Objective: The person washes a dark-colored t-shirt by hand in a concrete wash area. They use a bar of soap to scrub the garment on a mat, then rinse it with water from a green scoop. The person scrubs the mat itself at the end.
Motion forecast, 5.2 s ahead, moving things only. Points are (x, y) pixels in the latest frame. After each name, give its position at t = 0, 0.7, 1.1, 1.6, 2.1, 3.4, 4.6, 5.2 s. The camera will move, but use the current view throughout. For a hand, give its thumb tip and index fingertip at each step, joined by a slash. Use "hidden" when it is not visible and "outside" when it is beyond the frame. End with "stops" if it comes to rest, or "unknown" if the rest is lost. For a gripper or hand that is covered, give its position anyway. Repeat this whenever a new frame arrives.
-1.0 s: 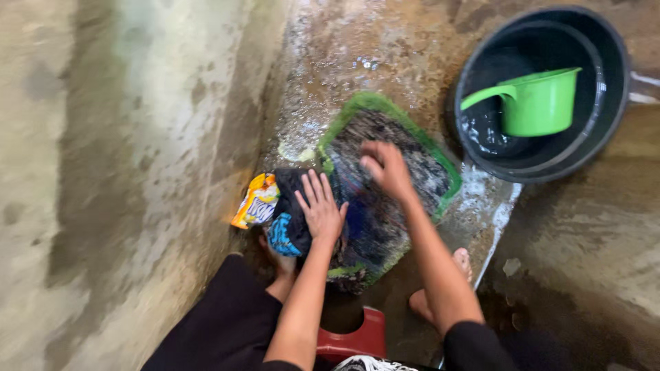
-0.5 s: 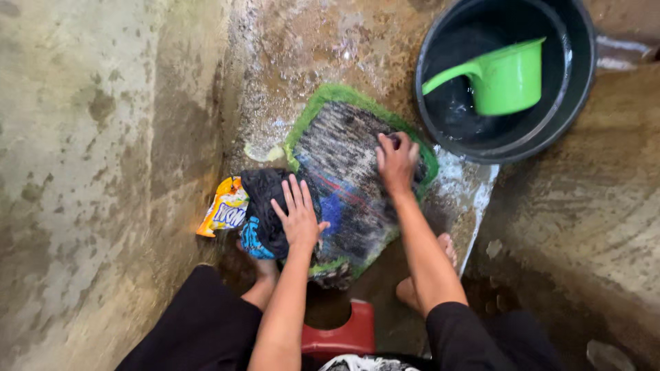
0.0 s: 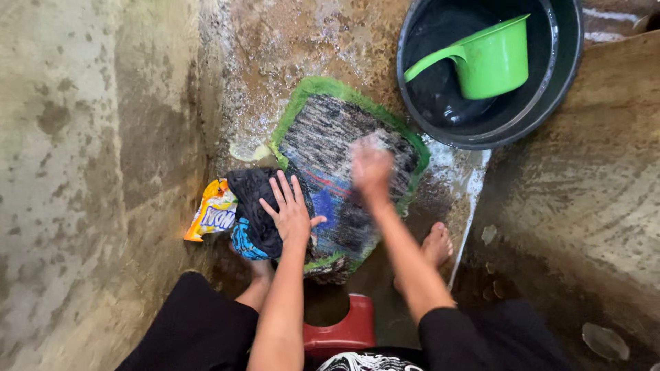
left hand: (323, 221)/(289, 177) (323, 220)/(290, 177) (321, 221)/(289, 176) (320, 220)/(289, 177) (320, 221)/(288, 178) (345, 261)/(355, 247) (336, 222)/(323, 194) (337, 222)/(323, 193)
right hand: (347, 162)/(345, 155) (347, 173)/(342, 165) (322, 187)/(314, 172) (339, 200)/(339, 188) (353, 193)/(345, 184) (436, 202)/(439, 192) (356, 207)/(360, 193) (365, 202)/(361, 189)

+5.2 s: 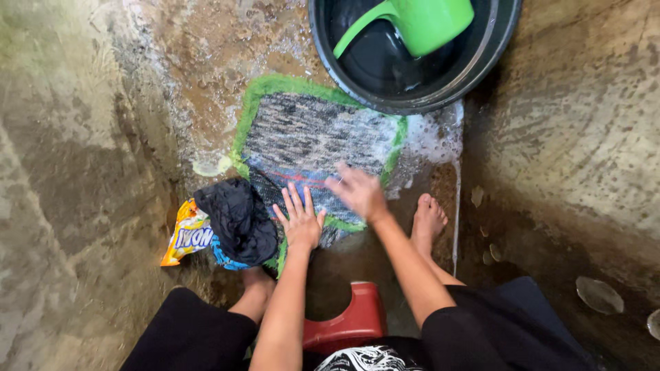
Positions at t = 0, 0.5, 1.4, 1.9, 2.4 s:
grey woven mat with green border: (315, 155) (319, 161) (297, 172) (306, 174) (303, 172)
left hand: (323, 210)/(303, 185) (356, 224)/(360, 208) (323, 232)/(304, 199) (328, 233)/(302, 198) (330, 231)/(303, 197)
right hand: (340, 184)/(331, 172) (416, 150)/(423, 135) (320, 203)/(319, 186) (325, 177)/(326, 158) (325, 168)/(318, 151)

